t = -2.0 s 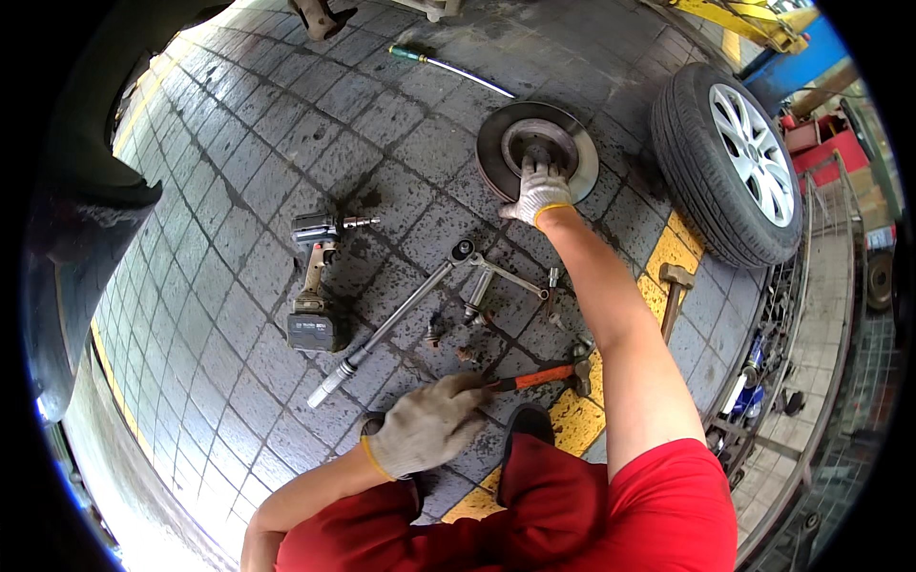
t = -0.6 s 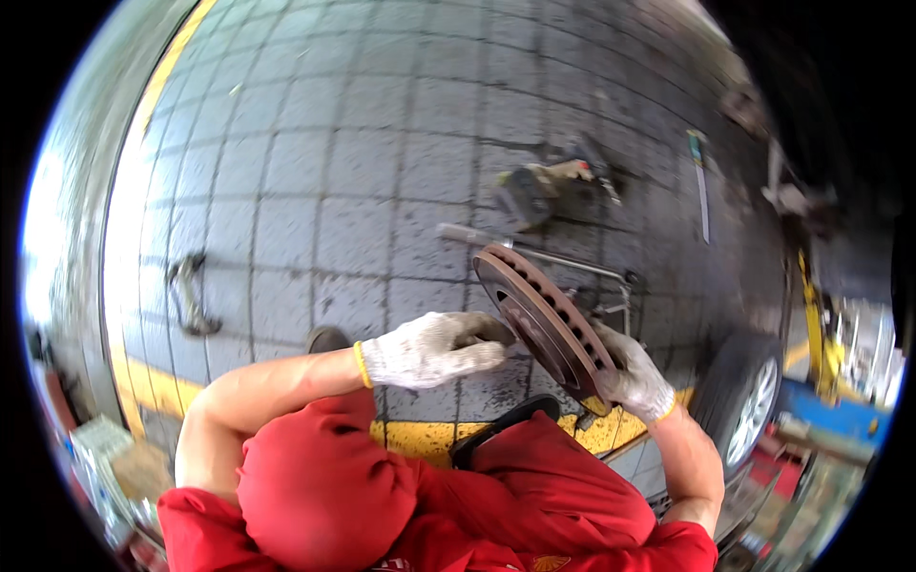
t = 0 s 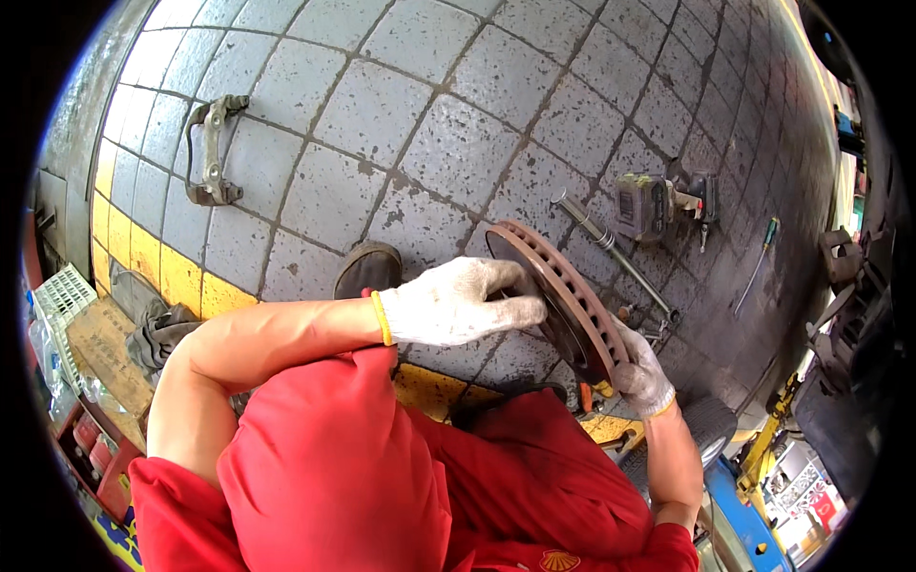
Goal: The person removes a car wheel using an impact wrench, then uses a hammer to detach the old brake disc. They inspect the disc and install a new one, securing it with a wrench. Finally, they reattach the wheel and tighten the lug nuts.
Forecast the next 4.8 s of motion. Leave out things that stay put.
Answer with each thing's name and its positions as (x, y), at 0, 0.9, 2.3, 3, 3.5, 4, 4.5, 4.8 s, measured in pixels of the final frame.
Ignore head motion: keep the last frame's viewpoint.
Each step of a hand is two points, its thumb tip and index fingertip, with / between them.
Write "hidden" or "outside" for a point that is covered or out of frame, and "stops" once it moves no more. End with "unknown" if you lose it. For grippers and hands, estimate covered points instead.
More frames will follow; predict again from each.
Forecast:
vented steel brake disc: (558, 303) (579, 286) (585, 255) (545, 236) (520, 177) (466, 99) (458, 6) (454, 32)
left hand: (539, 311)/(528, 309) (584, 196)/(578, 192) (553, 337)/(562, 267) (536, 305)/(532, 255) (508, 190)/(513, 190) (417, 86)/(464, 101) (474, 54)/(462, 38) (479, 48)/(444, 46)
right hand: (615, 378)/(581, 323) (666, 335)/(626, 290) (688, 214)/(624, 204) (619, 224)/(576, 206) (636, 225)/(593, 213) (642, 209)/(591, 207) (638, 235)/(593, 225) (649, 265)/(608, 256)

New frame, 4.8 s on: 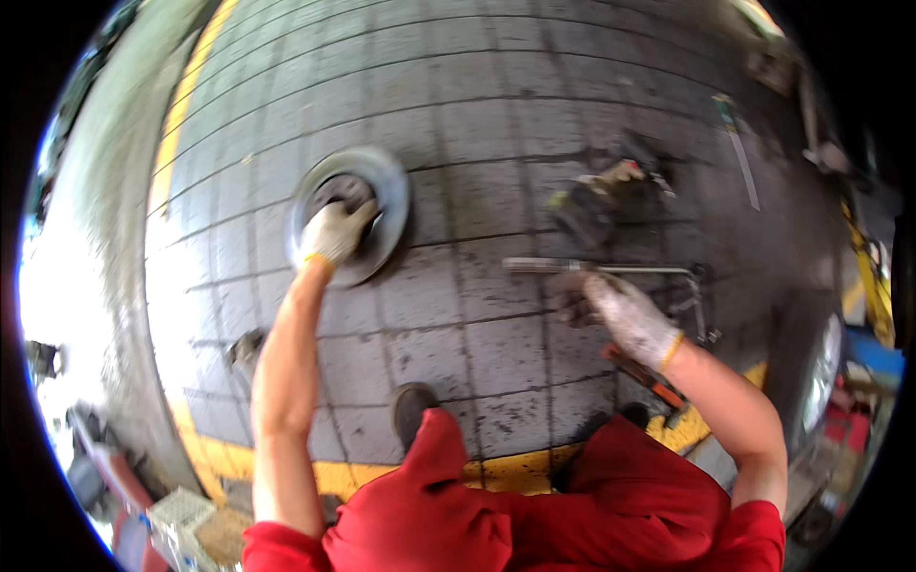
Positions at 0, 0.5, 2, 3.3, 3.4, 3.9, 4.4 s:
vented steel brake disc: (348, 213) (371, 259) (447, 278) stops
silver combination wrench: (698, 310) (698, 310) (698, 310) (698, 310) (698, 310) (690, 307) (661, 313)
deep chrome lug socket: hidden (694, 307) (690, 320) (662, 331) (660, 332) (648, 335) (653, 336)
short chrome socket: hidden (714, 339) (714, 339) (680, 320) (687, 335) hidden hidden
left hand: (373, 209)/(357, 220) (387, 264)/(370, 244) (682, 325)/(677, 302) (687, 297)/(680, 295) (677, 292)/(677, 303) (665, 303)/(664, 310) (667, 301)/(670, 305)
right hand: (583, 274)/(558, 289) (606, 313)/(610, 296) (699, 315)/(692, 312) (696, 332)/(694, 324) (694, 328)/(691, 319) (694, 334)/(707, 326) (680, 348)/(670, 340)

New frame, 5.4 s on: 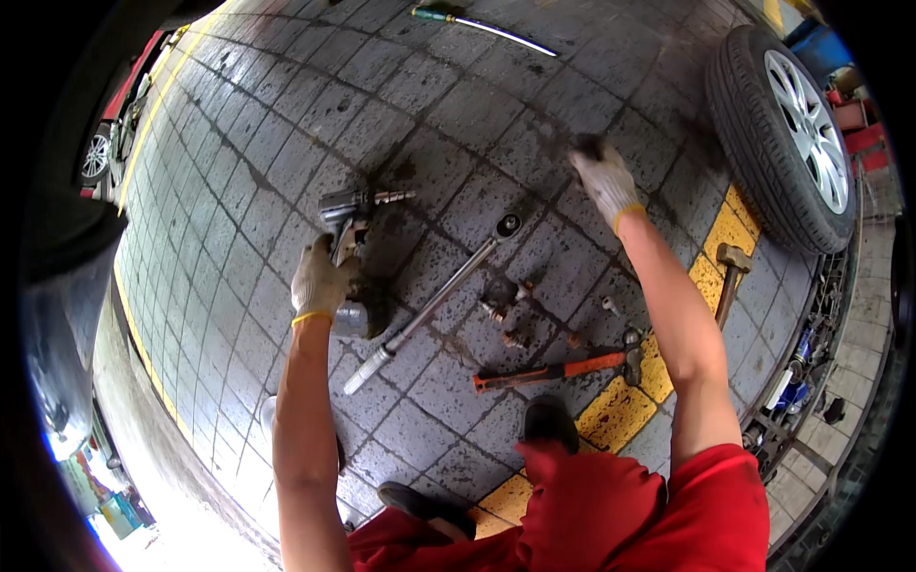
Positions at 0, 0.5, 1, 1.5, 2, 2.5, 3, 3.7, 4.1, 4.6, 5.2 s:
cordless impact wrench: (349, 250) (349, 250) (349, 250) (349, 250) (349, 250) (349, 250) (349, 250) (349, 250) (413, 205) (434, 273) outside
long chrome torque wrench: (437, 302) (437, 302) (437, 302) (437, 302) (437, 302) (429, 307) (413, 313) (302, 457) (293, 482) outside outside
long green-handled screwdriver: (484, 27) (476, 18) (474, 63) (425, 240) (376, 360) (343, 419) (273, 493) (263, 545) (239, 525) outside hidden
silver combination wrench: (341, 243) (345, 248) (338, 245) (330, 250) (370, 359) (340, 407) hidden hidden hidden hidden hidden
deep chrome lug socket: hidden hidden hidden hidden (390, 406) (369, 456) hidden hidden hidden hidden hidden
left hand: (353, 259)/(332, 243) (357, 265)/(341, 253) (355, 262)/(350, 261) (358, 265)/(360, 259) (377, 357)/(387, 353) (369, 420)/(373, 408) (330, 487)/(328, 476) (330, 467)/(334, 454) (297, 478)/(305, 469) outside outside
right hand: (571, 151)/(581, 145) (535, 70)/(554, 46) (496, 113)/(499, 125) (457, 370)/(452, 353) (441, 460)/(435, 439) (434, 274)/(442, 298) (424, 274)/(441, 274) (284, 447)/(297, 424) (384, 201)/(401, 189) (410, 283)/(417, 274) outside

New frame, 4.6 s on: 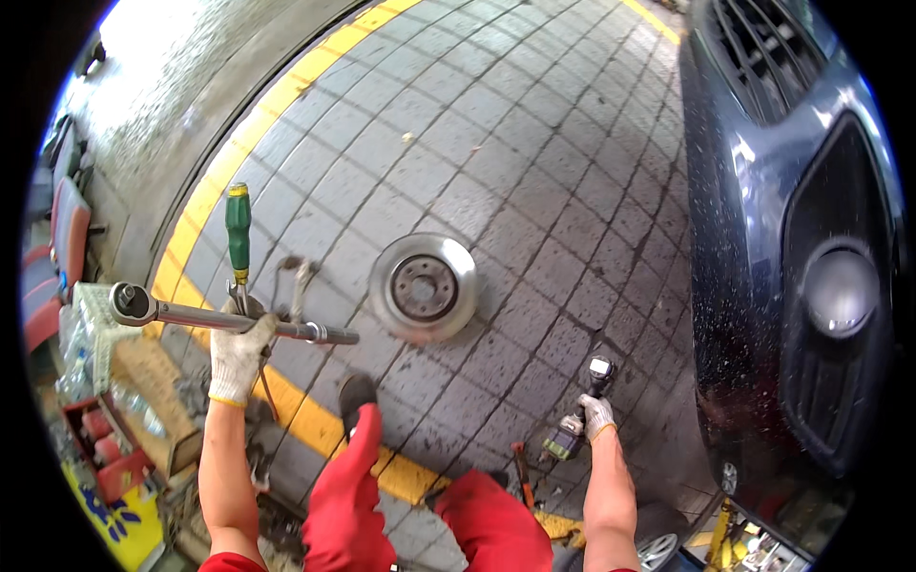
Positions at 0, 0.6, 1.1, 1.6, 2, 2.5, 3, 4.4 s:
cordless impact wrench: (584, 409) (608, 568) (645, 485) (568, 243) (593, 10) outside (653, 6) (756, 47)
long chrome torque wrench: (236, 322) (171, 538) (97, 366) (117, 101) outside outside outside (760, 21)
long green-handled screwdriver: (242, 289) (153, 495) (57, 350) (102, 58) outside outside outside (780, 35)
left hand: (271, 321)/(260, 321) (186, 543)/(185, 533) (121, 437)/(123, 428) (107, 162)/(110, 176) (234, 9)/(240, 16) outside outside (763, 22)/(760, 23)
right hand: (581, 397)/(582, 397) (588, 560)/(604, 546) (603, 532)/(613, 500) (541, 243)/(548, 277) outside/(591, 27) outside outside/(638, 3) (756, 44)/(751, 51)

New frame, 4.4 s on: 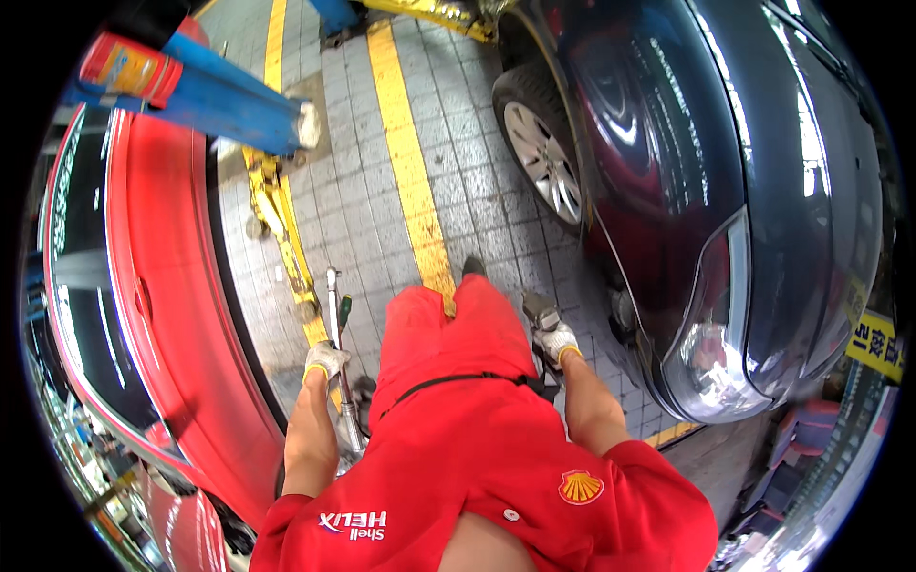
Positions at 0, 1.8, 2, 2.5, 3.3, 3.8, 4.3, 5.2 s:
cordless impact wrench: (545, 327) (484, 234) (475, 232) (467, 221) (457, 207) (461, 218) (459, 217) (459, 207)
long chrome torque wrench: (339, 360) (468, 161) (473, 162) (466, 158) stops
long green-handled screwdriver: (342, 326) (473, 161) (478, 165) (470, 156) (464, 150) stops
slim chrome bit socket: hidden (503, 204) (497, 203) (486, 190) hidden hidden (478, 135) (469, 138)
left hand: (344, 358)/(335, 355) (464, 158)/(469, 154) (469, 159)/(476, 157) (462, 152)/(482, 149) (459, 193)/(477, 186) (478, 160)/(479, 153) (466, 142)/(475, 143) (464, 167)/(477, 164)
right hand: (535, 331)/(544, 322) (488, 225)/(494, 227) (482, 225)/(488, 227) (473, 214)/(477, 215) (454, 202)/(461, 202) (465, 211)/(470, 211) (459, 212)/(465, 211) (455, 199)/(463, 197)

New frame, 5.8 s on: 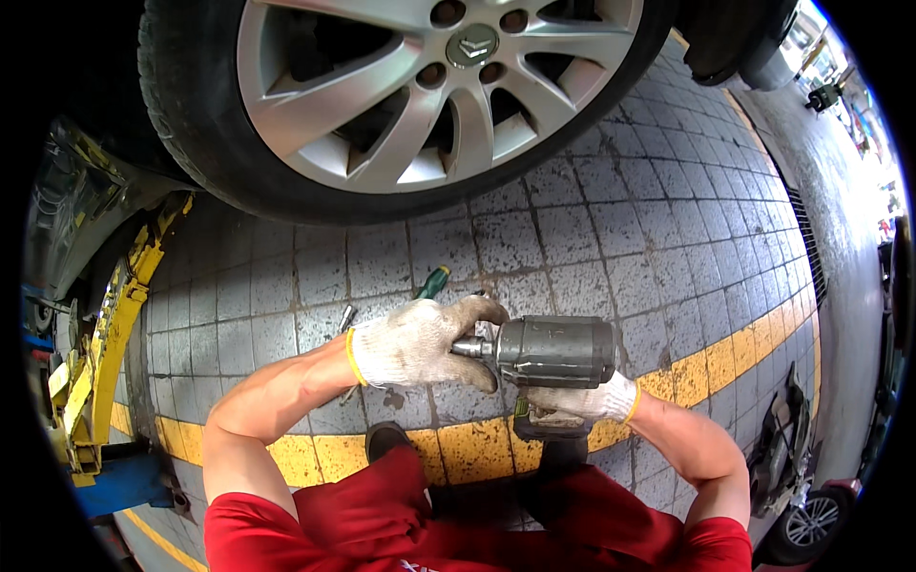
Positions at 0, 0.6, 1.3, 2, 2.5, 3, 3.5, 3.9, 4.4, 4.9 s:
cordless impact wrench: (554, 372) (574, 262) (557, 139) (572, 198) (581, 167) (564, 136) (583, 158) (620, 209) (560, 187) (550, 175)
deep chrome lug socket: (471, 347) (514, 141) (513, 101) (511, 71) (532, 40) (529, 32) (534, 43) (583, 89) (514, 88) (501, 83)
left hand: (485, 387)/(495, 315) (513, 59)/(522, 94) (480, 5)/(511, 28) (454, 9)/(520, 21) (474, 50)/(504, 58) (514, 90)/(522, 86) (499, 26)/(525, 36) (515, 41)/(541, 57) (496, 99)/(516, 108) (501, 81)/(515, 109)
right hand: (526, 399)/(519, 375) (525, 274)/(527, 241) (511, 137)/(526, 107) (526, 195)/(541, 171) (549, 160)/(558, 138) (531, 127)/(537, 106) (547, 154)/(553, 136) (590, 199)/(584, 174) (527, 185)/(532, 168) (513, 186)/(522, 164)

